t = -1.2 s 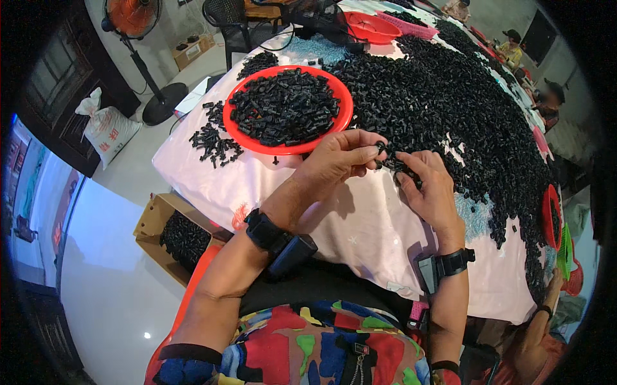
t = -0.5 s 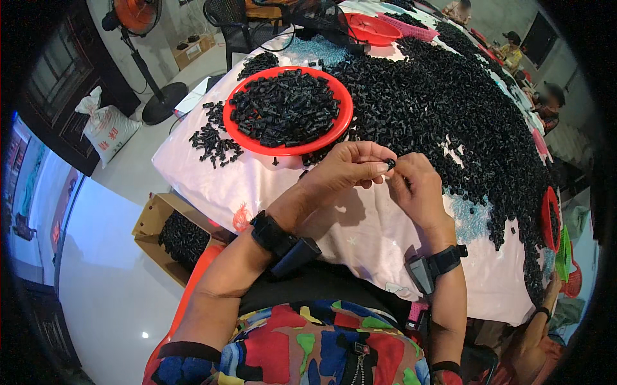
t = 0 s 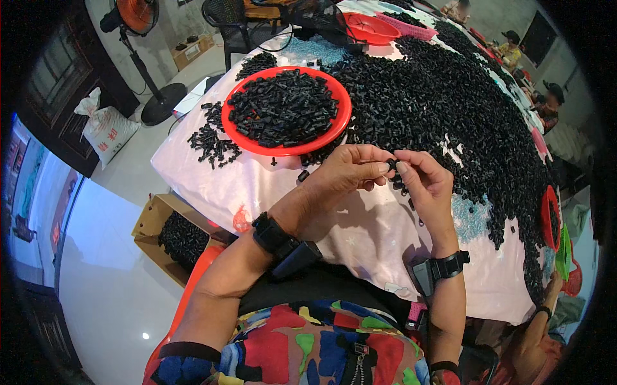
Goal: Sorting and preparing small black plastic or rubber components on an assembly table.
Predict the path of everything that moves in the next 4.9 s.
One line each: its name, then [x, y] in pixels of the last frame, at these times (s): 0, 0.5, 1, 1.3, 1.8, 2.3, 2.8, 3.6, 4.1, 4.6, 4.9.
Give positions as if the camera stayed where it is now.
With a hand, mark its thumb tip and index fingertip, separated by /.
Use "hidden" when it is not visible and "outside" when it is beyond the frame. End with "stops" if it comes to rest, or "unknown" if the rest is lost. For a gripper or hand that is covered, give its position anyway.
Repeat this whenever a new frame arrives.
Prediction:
left hand: [387, 167]/[393, 163] [388, 170]/[392, 164] [388, 174]/[391, 166] [389, 174]/[390, 168] [389, 179]/[388, 175] [382, 179]/[382, 176] [388, 171]/[387, 176] [391, 168]/[393, 175] [390, 178]/[397, 188] [391, 169]/[396, 180] [390, 175]/[391, 178]
right hand: [401, 164]/[397, 153] [402, 171]/[398, 158] [400, 173]/[398, 161] [400, 173]/[397, 162] [399, 179]/[397, 171] [393, 177]/[389, 170] [383, 185]/[387, 165] [389, 178]/[395, 156] [389, 183]/[391, 164] [388, 182]/[396, 155] [390, 182]/[395, 157]

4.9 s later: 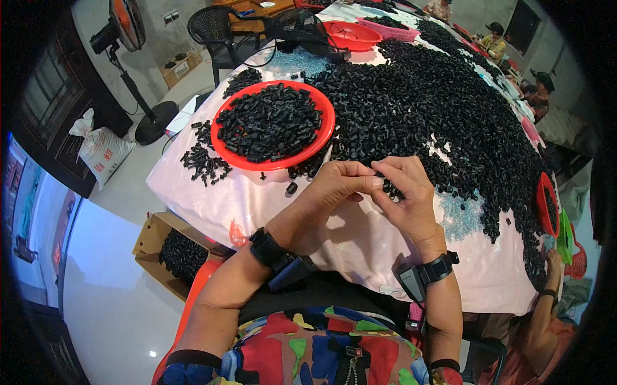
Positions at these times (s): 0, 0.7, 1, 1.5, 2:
left hand: [375, 180]/[378, 183] [377, 173]/[383, 183] [279, 107]/[289, 111] [361, 147]/[367, 145] [362, 185]/[365, 175]
right hand: [376, 187]/[378, 163] [378, 186]/[384, 159] [412, 165]/[416, 169] [438, 174]/[442, 184] [418, 197]/[424, 199]

